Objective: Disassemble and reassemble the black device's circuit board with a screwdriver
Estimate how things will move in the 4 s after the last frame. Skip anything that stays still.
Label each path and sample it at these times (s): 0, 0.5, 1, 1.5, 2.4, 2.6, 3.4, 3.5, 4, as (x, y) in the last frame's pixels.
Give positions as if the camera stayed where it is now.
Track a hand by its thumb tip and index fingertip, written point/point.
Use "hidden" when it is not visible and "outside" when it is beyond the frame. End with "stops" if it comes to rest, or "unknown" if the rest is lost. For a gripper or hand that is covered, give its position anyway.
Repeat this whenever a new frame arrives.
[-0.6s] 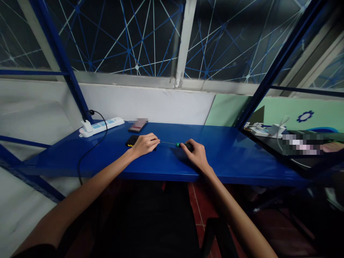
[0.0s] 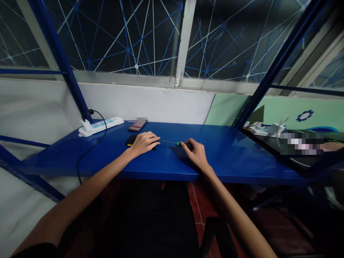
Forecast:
green and black screwdriver: (178, 144) (175, 149) stops
right hand: (181, 143)/(185, 148) (179, 147)/(183, 151) (177, 148)/(182, 151) (177, 149)/(180, 151) (176, 152)/(181, 153) (176, 149)/(181, 154) (176, 153)/(180, 150) (177, 151)/(180, 151) (176, 153)/(179, 147)

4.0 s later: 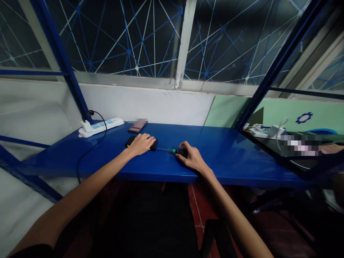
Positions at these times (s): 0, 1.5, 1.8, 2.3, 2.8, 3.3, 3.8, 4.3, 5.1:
right hand: (176, 154)/(178, 148) (176, 151)/(180, 152) (176, 151)/(182, 154) (176, 151)/(180, 154) (175, 153)/(179, 152) (175, 154)/(179, 151) (174, 154)/(179, 152) (176, 150)/(181, 156) (175, 153)/(180, 151)

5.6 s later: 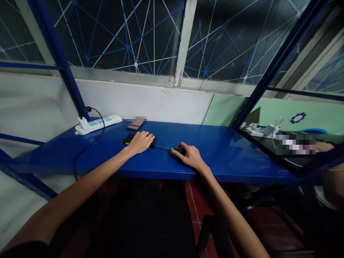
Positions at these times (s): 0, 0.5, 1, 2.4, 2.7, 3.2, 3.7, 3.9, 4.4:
right hand: (173, 151)/(178, 150) (174, 149)/(177, 150) (175, 149)/(179, 151) (179, 145)/(184, 153) (178, 145)/(184, 153) (176, 150)/(183, 150) (178, 146)/(180, 148) stops

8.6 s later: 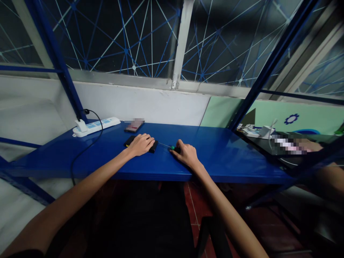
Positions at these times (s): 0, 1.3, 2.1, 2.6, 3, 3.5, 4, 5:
left hand: (154, 141)/(154, 141) (153, 141)/(154, 141) (153, 141)/(154, 141) (153, 141)/(154, 141) (153, 141)/(154, 141) (153, 141)/(153, 141) (153, 141)/(154, 141) (159, 148)/(161, 142)

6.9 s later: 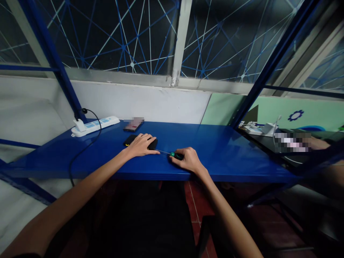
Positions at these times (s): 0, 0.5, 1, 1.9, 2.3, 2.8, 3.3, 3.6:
right hand: (171, 156)/(176, 160) (170, 155)/(177, 155) stops

